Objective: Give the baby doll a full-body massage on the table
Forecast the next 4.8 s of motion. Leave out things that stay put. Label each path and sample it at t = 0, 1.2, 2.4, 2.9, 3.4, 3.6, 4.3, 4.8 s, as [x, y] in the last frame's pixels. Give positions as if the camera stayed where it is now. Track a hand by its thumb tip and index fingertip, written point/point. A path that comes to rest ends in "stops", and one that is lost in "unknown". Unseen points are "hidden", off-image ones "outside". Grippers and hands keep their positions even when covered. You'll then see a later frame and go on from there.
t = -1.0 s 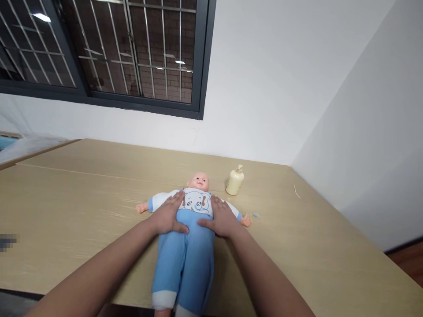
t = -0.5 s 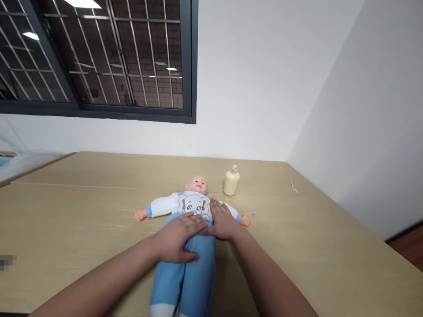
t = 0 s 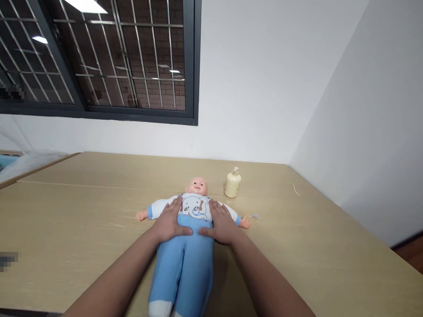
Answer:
left hand: [192, 233]/[183, 197] [164, 212]/[161, 202] [141, 212]/[142, 213] [144, 215]/[143, 211] [141, 211]/[142, 211] [142, 213]/[142, 208] [141, 211]/[141, 214] [144, 217]/[141, 209]
right hand: [199, 233]/[209, 201] [227, 225]/[230, 212] [242, 212]/[243, 217] [240, 221]/[241, 217] [240, 215]/[243, 217] [243, 212]/[243, 212] [238, 217]/[241, 217] [243, 218]/[243, 214]

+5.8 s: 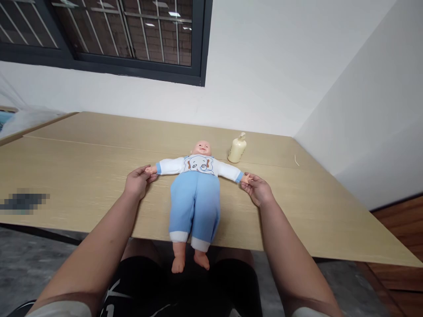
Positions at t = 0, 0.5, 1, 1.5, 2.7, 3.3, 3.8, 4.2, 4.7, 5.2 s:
left hand: [153, 172]/[152, 168] [151, 168]/[151, 171] [154, 173]/[152, 170] [155, 170]/[150, 173] [154, 169]/[150, 172] [158, 173]/[155, 168] [163, 163]/[161, 159] [193, 177]/[196, 160] [171, 161]/[164, 156] [168, 161]/[164, 157]

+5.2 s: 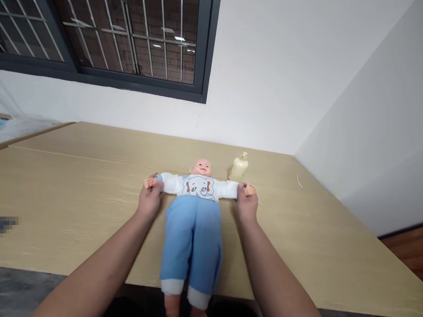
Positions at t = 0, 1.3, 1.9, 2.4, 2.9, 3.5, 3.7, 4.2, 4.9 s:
baby doll in blue and white outfit: [195, 212] [194, 211] [196, 205] [195, 204] stops

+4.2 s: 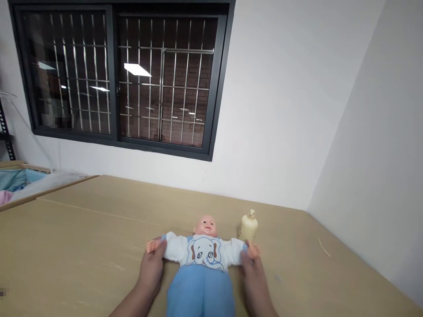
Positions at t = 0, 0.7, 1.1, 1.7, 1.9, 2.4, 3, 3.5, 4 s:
baby doll in blue and white outfit: [202, 276] [202, 273] [202, 274] [202, 275] [202, 275] [202, 277] [203, 277] [203, 283] [205, 283]
left hand: [169, 241]/[167, 240] [186, 259]/[184, 240] [191, 263]/[192, 245] [165, 238]/[166, 239] [178, 247]/[177, 237] [188, 263]/[185, 242] [147, 265]/[139, 254] unknown
right hand: [242, 252]/[242, 243] [224, 270]/[227, 247] [222, 272]/[225, 249] [250, 252]/[249, 247] [236, 259]/[241, 243] [219, 275]/[224, 251] [251, 251]/[246, 249] [241, 254]/[251, 251] [210, 281]/[229, 243]

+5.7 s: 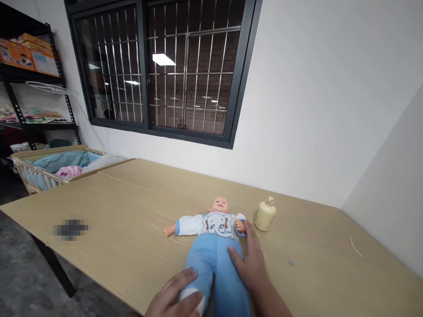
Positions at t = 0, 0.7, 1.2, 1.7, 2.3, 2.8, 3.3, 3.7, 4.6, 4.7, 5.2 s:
baby doll in blue and white outfit: [215, 246] [219, 245] [217, 247] [216, 250] [222, 248] [218, 249] [216, 254] [217, 251] [217, 255] [216, 256] [216, 252]
left hand: [192, 314]/[198, 295] [206, 249]/[215, 236] [183, 307]/[195, 287] unknown
right hand: [232, 247]/[243, 223] [229, 257]/[228, 231] [259, 231]/[261, 228] [241, 238]/[252, 226] [228, 249]/[225, 229] [255, 233]/[257, 228] [251, 235]/[258, 228] [220, 253]/[223, 228] [256, 232]/[265, 227] [261, 232]/[261, 231] [218, 257]/[232, 223]

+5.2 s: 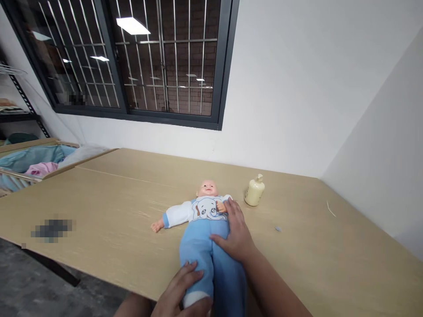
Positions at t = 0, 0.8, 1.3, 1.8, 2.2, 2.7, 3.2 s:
left hand: [199, 305]/[202, 279] [204, 264]/[204, 245] unknown
right hand: [212, 236]/[224, 204] [222, 232]/[227, 205] [252, 211]/[252, 211] [215, 232]/[214, 212] [218, 229]/[211, 214] [243, 210]/[255, 203] [252, 209]/[255, 207]

